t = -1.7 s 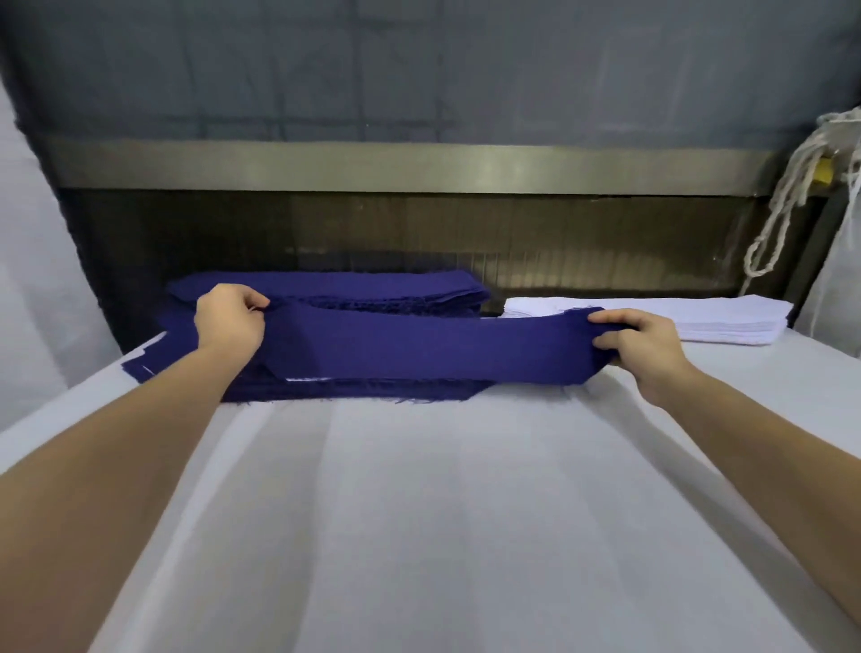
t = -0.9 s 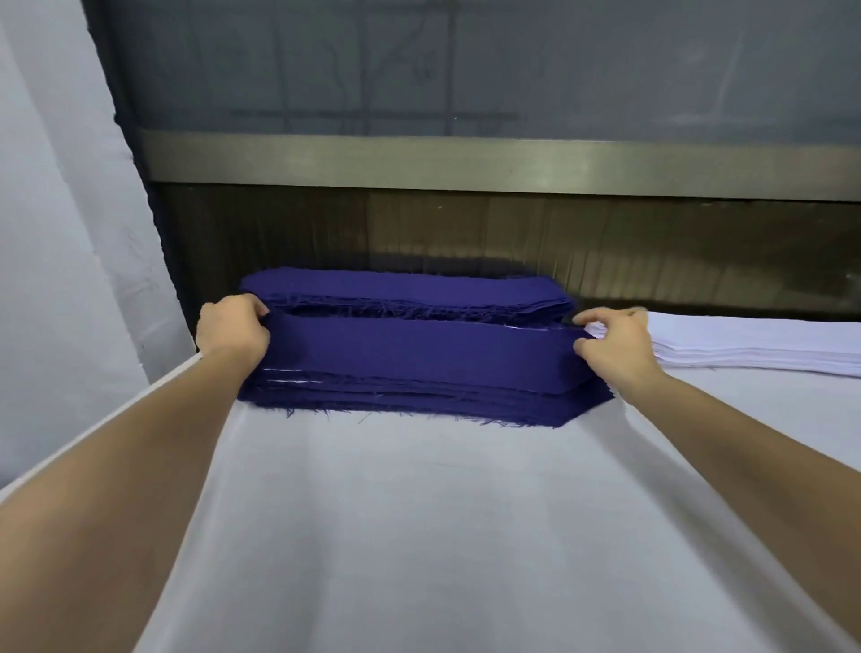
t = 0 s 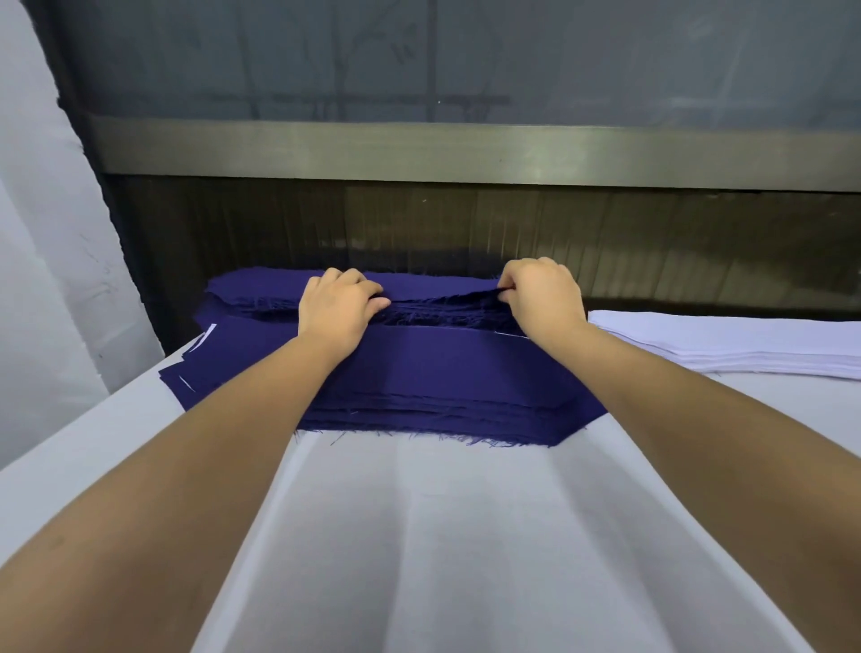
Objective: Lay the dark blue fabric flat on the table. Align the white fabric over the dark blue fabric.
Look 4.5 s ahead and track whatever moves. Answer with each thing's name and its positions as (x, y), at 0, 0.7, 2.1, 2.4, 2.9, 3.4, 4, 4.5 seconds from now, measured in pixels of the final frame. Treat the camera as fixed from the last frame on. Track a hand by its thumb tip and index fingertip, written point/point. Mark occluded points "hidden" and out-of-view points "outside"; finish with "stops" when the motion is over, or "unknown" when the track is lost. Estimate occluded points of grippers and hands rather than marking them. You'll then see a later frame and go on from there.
dark blue fabric strip: (393, 285) (393, 282) (706, 450) (734, 462) (755, 481) stops
white fabric strip: (747, 333) (747, 333) (747, 333) (747, 333) (747, 333) (721, 332) (711, 330) (719, 330)
left hand: (384, 291)/(378, 279) (388, 289)/(388, 283) (639, 476)/(651, 461) (665, 473)/(678, 467) (666, 400)/(673, 400) (664, 340)/(656, 328) (671, 315)/(670, 317) (657, 312)/(654, 313)
right hand: (505, 283)/(503, 280) (581, 287)/(574, 288) (833, 439)/(838, 412) outside outside/(840, 357) (756, 338)/(737, 334) (745, 324)/(740, 327) (762, 321)/(749, 327)

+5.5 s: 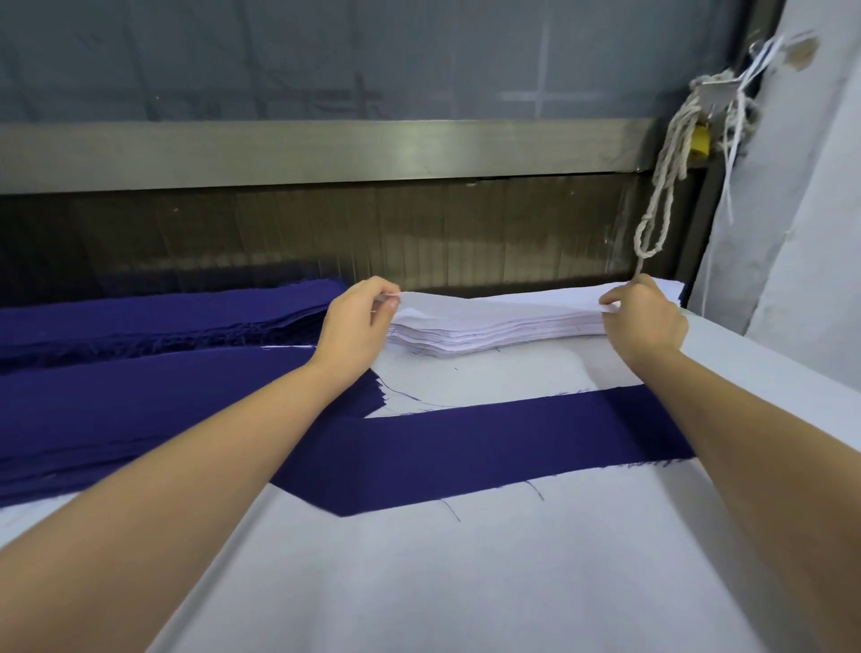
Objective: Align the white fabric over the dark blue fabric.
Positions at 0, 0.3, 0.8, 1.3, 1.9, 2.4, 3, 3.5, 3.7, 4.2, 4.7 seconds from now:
white fabric strip: (518, 304) (516, 319) (509, 395) (505, 423) (507, 437) stops
left hand: (389, 297)/(396, 293) (374, 337)/(380, 323) (344, 429)/(350, 437) (320, 417)/(338, 410) (322, 445)/(342, 447) (323, 464)/(346, 455) (320, 462)/(343, 453) (283, 382)/(318, 379) (306, 355)/(336, 353) (370, 351)/(390, 341) (437, 305)/(427, 280)
right hand: (623, 310)/(609, 301) (661, 338)/(639, 325) (684, 371)/(654, 367) (686, 379)/(656, 365) (688, 400)/(658, 390) (701, 399)/(664, 387) (687, 387)/(663, 390) (554, 340)/(535, 316) (490, 326)/(473, 303) (478, 315)/(461, 316) (468, 300)/(466, 303)

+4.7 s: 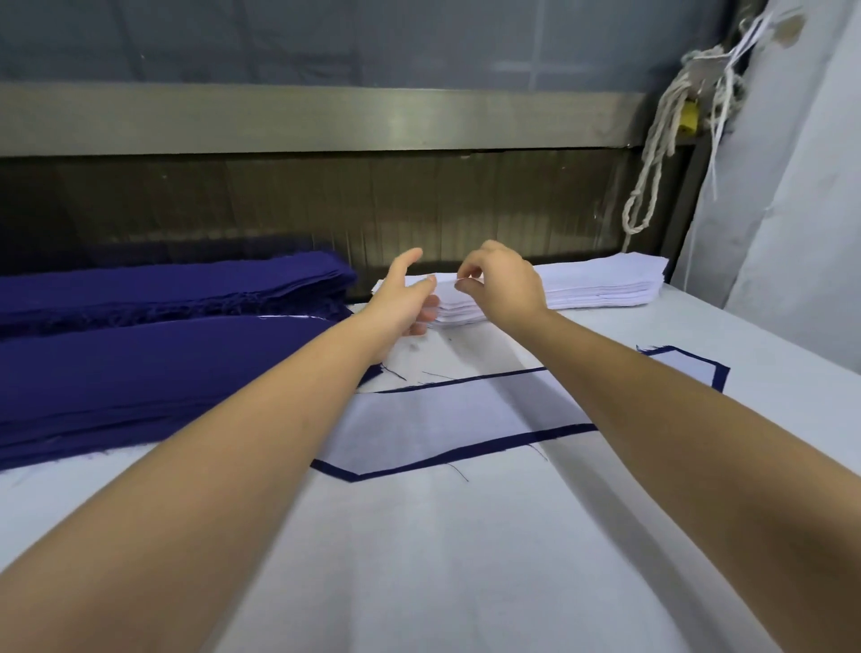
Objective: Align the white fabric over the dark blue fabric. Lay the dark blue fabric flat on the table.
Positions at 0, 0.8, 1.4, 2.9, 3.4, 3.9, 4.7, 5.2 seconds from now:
white fabric strip: (541, 276) (472, 296) (510, 373) (520, 429) (517, 427) (520, 423) (519, 420) (512, 422)
left hand: (432, 276)/(421, 252) (340, 311)/(348, 293) (341, 371)/(345, 352) (328, 409)/(343, 400) (330, 418)/(343, 407) (331, 423)/(342, 410) (325, 424)/(339, 415) (308, 400)/(324, 401)
right hand: (461, 272)/(460, 275) (523, 301)/(519, 275) (651, 332)/(635, 310) (717, 354)/(673, 325) (719, 361)/(680, 332) (714, 366)/(674, 349) (699, 362)/(660, 359) (668, 343)/(652, 351)

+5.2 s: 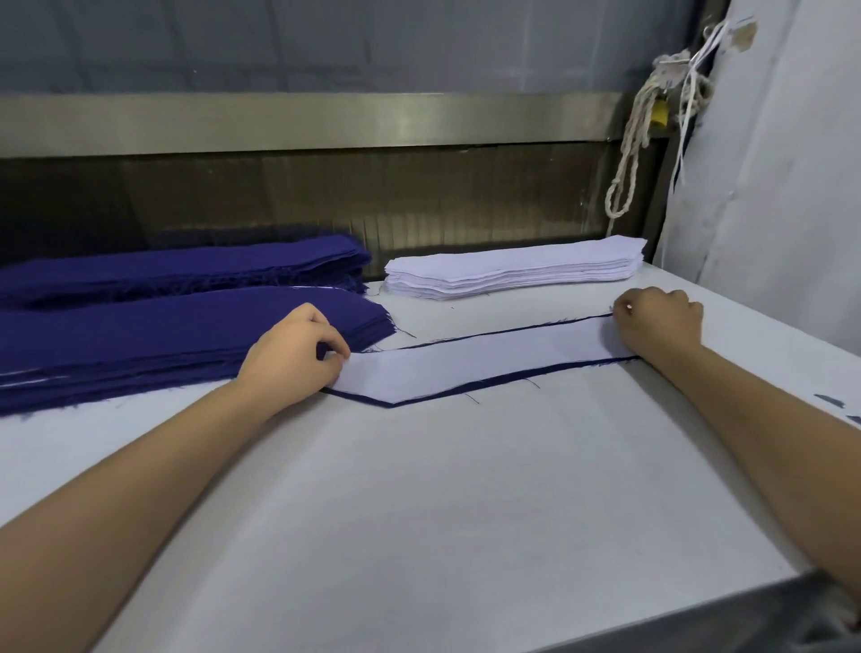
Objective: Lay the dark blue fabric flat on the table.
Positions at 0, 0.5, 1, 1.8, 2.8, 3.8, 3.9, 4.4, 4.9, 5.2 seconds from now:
white fabric strip: (500, 353) (479, 364) (479, 364) (479, 364) (479, 364) (479, 364) (479, 364) hidden hidden hidden
dark blue fabric strip: (183, 261) (183, 261) (153, 257) (146, 258) (318, 248) (483, 338) (485, 335) (502, 355) stops
left hand: (338, 349)/(351, 351) (263, 275)/(263, 260) (257, 262)/(260, 259) (252, 260)/(240, 241) (284, 266)/(287, 259) (339, 333)/(349, 311) (337, 330)/(347, 309) (345, 354)/(363, 338) (351, 361)/(370, 345) (361, 361)/(366, 331)
right hand: (637, 305)/(625, 314) (387, 259)/(368, 247) (320, 247)/(303, 244) (299, 240)/(286, 235) (492, 249)/(482, 251) (636, 319)/(615, 307) (645, 315)/(619, 301) (664, 318)/(636, 303) (681, 317)/(648, 300) (659, 318)/(642, 312)

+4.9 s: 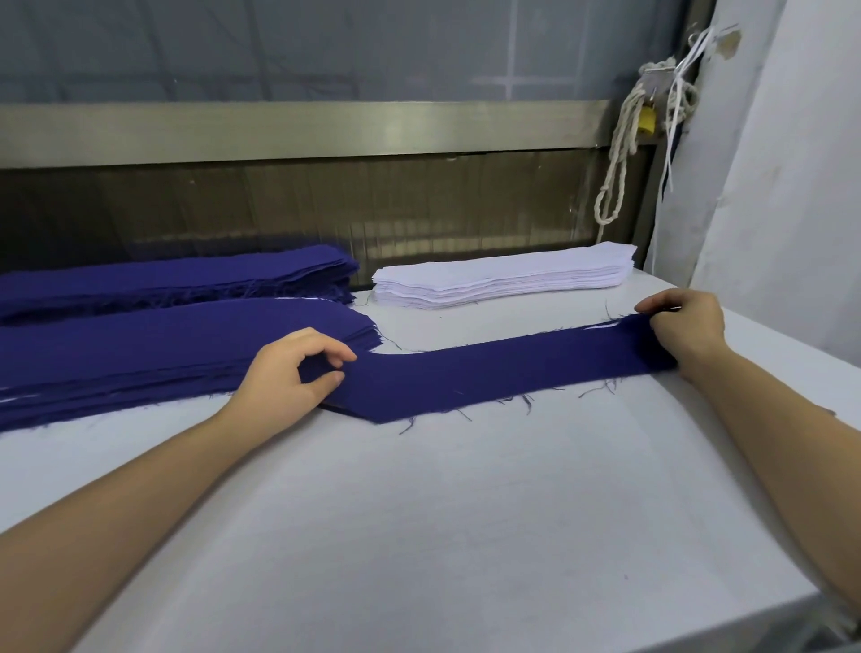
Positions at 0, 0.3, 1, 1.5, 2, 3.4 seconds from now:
dark blue fabric strip: (491, 370) (492, 369) (491, 366) (487, 369) (477, 365) (186, 341)
left hand: (334, 374)/(353, 358) (345, 374)/(350, 343) (346, 371)/(354, 329) (354, 367)/(359, 338) (339, 352)/(337, 350) outside
right hand: (671, 325)/(637, 308) (649, 325)/(631, 320) (656, 310)/(639, 298) (623, 324)/(632, 308) (621, 316)/(623, 306) (365, 318)/(366, 292)

